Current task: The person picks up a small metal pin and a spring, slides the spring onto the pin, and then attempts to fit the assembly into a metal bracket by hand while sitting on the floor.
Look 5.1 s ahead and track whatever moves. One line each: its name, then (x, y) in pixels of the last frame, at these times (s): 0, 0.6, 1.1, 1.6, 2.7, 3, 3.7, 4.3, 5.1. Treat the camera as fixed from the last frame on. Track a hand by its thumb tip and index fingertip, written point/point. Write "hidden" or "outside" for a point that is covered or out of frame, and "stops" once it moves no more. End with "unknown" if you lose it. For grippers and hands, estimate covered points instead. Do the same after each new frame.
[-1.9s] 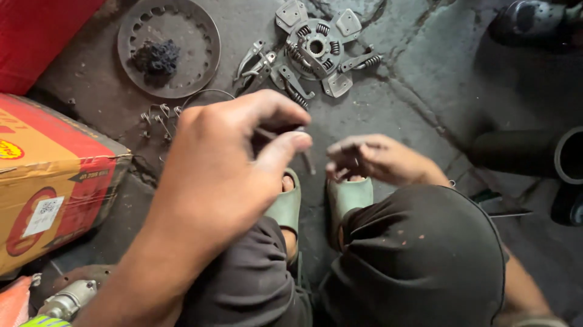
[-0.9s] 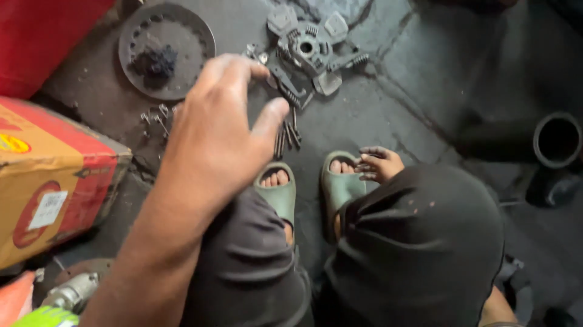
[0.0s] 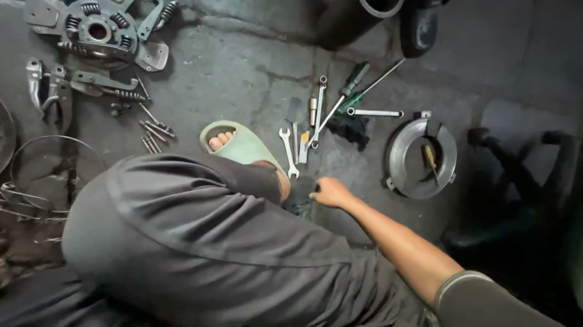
steel pin: (148, 146) (148, 146) (148, 146) (148, 146) (148, 146) (148, 146) (148, 146) (148, 146) (190, 127)
small dark piece of sandpaper: (302, 189) (355, 131) (351, 143) (364, 142) (329, 156) (343, 159) (68, 83) (34, 26) (36, 12)
left hand: (122, 161)/(103, 141) (89, 165)/(84, 141) (79, 169)/(73, 143) (81, 185)/(74, 158) (78, 208)/(61, 177) (85, 217)/(69, 189) (112, 175)/(94, 157) (116, 100)/(92, 85) (194, 135)/(188, 136)
right hand: (311, 196)/(316, 190) (347, 138)/(354, 133) (349, 152)/(350, 139) (362, 144)/(364, 136) (340, 167)/(341, 150) (354, 152)/(364, 132) (108, 68)/(131, 52) (17, 5)/outside (36, 19)/(33, 6)

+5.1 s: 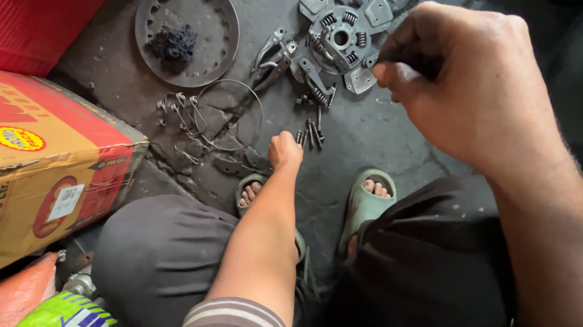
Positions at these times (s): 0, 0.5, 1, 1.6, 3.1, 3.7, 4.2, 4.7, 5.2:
steel pin: (298, 138) (293, 133) (300, 133) (332, 130) (351, 142) (357, 137) (360, 139) (385, 116) (431, 129)
small dark piece of sandpaper: (387, 62) (366, 61) (417, 8) (396, 99) (372, 163) (384, 155) (389, 157) hidden hidden
left hand: (298, 146)/(291, 144) (302, 128)/(302, 132) unknown
right hand: (381, 66)/(389, 57) (361, 70)/(368, 56) (403, 8)/(408, 0) (389, 85)/(386, 83) (376, 165)/(364, 131) (384, 155)/(392, 138) (388, 160)/(386, 136) (395, 128)/(391, 111) (466, 124)/(449, 121)

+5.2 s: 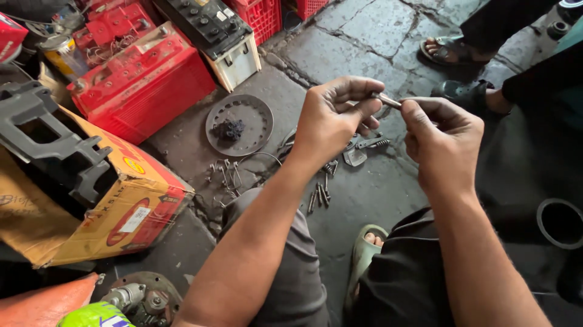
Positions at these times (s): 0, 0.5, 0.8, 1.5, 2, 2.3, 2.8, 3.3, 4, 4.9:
steel pin: (389, 101) (393, 104) (395, 106) (408, 109) (402, 98) (397, 91) (392, 92) (397, 104) (383, 99) (377, 103)
small dark piece of sandpaper: hidden hidden hidden hidden hidden hidden hidden (410, 122) (394, 118) (396, 120)
left hand: (378, 103)/(381, 88) (452, 141)/(443, 68) (479, 169)/(457, 168) (445, 141)/(468, 177) (466, 66)/(429, 33) (386, 100)/(362, 75) (380, 80)/(384, 74) (380, 85)/(385, 84) (369, 88)/(371, 82) (368, 93)/(369, 84)
right hand: (406, 103)/(401, 106) (408, 107)/(404, 109) (407, 118)/(405, 120) (411, 112)/(411, 114) (425, 97)/(424, 99) (408, 102)/(409, 104) (403, 101)/(400, 102) (420, 115)/(416, 93) (407, 122)/(398, 98) (418, 109)/(410, 110)

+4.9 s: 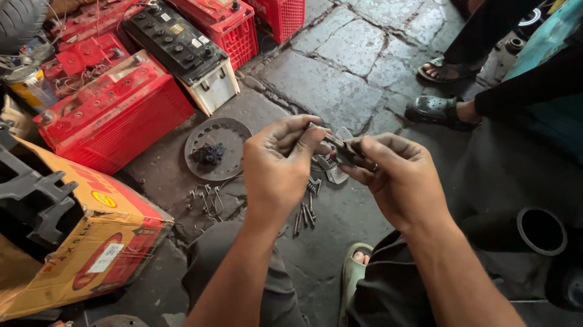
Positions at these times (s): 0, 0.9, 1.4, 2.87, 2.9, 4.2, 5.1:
steel pin: (330, 138) (348, 152) (336, 151) (334, 152) (334, 157) (347, 161) (347, 158)
small dark piece of sandpaper: (351, 153) (336, 176) (334, 175) (363, 170) (359, 176) (355, 178) (363, 180)
left hand: (319, 130)/(320, 120) (333, 138)/(334, 136) (330, 143)/(332, 146) (319, 153)/(329, 140) (324, 156)/(334, 144) (334, 146)/(331, 151) (332, 150)/(338, 143)
right hand: (370, 143)/(363, 144) (344, 160)/(356, 166) (341, 158)/(348, 162) (368, 156)/(369, 159) (364, 159)/(365, 162) (356, 176)/(373, 177) (368, 176)/(383, 178)

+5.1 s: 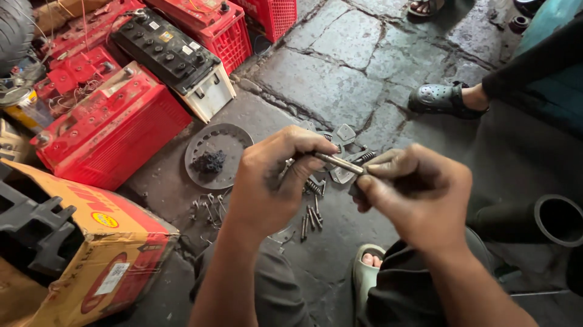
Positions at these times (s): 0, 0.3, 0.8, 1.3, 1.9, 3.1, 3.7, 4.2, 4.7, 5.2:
steel pin: (340, 163) (348, 173) (347, 172) (340, 166) (339, 158) (336, 153) (340, 165) (342, 163) stops
small dark piece of sandpaper: (358, 184) (362, 191) (358, 183) (349, 184) (355, 171) (344, 165) (340, 186) (337, 185) (344, 186) (344, 185)
left hand: (323, 156)/(329, 149) (338, 170)/(341, 165) (336, 159)/(323, 169) (330, 162)/(337, 150) (331, 155)/(334, 146) (332, 149)/(333, 139) (335, 163)/(345, 154) (335, 159)/(338, 126) (337, 155)/(335, 121) (337, 157)/(334, 110)
right hand: (363, 180)/(379, 181) (358, 176)/(366, 174) (355, 184)/(372, 182) (358, 171)/(345, 173) (338, 182)/(357, 168) (338, 171)/(338, 149) (352, 169)/(335, 182) (351, 171)/(335, 183) (358, 167)/(347, 191) (359, 166)/(347, 188)

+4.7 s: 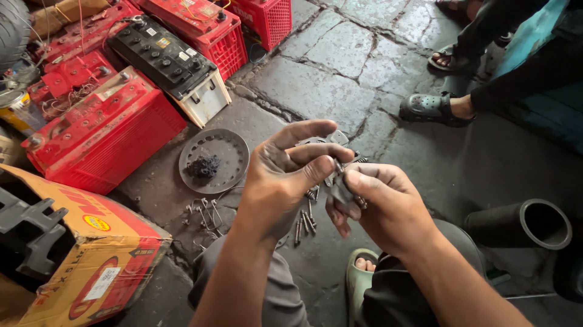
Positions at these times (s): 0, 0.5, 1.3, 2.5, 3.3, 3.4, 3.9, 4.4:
steel pin: (340, 169) (339, 166) (336, 169) (328, 162) (328, 170) (328, 170) (328, 175) (339, 183)
small dark piece of sandpaper: (342, 191) (342, 190) (338, 196) (348, 184) (340, 208) (339, 205) (348, 196) (361, 206)
left hand: (334, 161)/(332, 128) (335, 163)/(332, 117) (340, 169)/(336, 118) (314, 146)/(310, 131) (339, 178)/(346, 172) (336, 173)/(339, 171) (309, 154)/(314, 151) (333, 174)/(339, 170)
right hand: (354, 173)/(344, 196) (355, 171)/(344, 193) (352, 175)/(338, 193) (340, 185)/(346, 176) (354, 189)/(335, 198) (352, 186)/(339, 202) (338, 194)/(346, 185) (350, 205)/(343, 209)

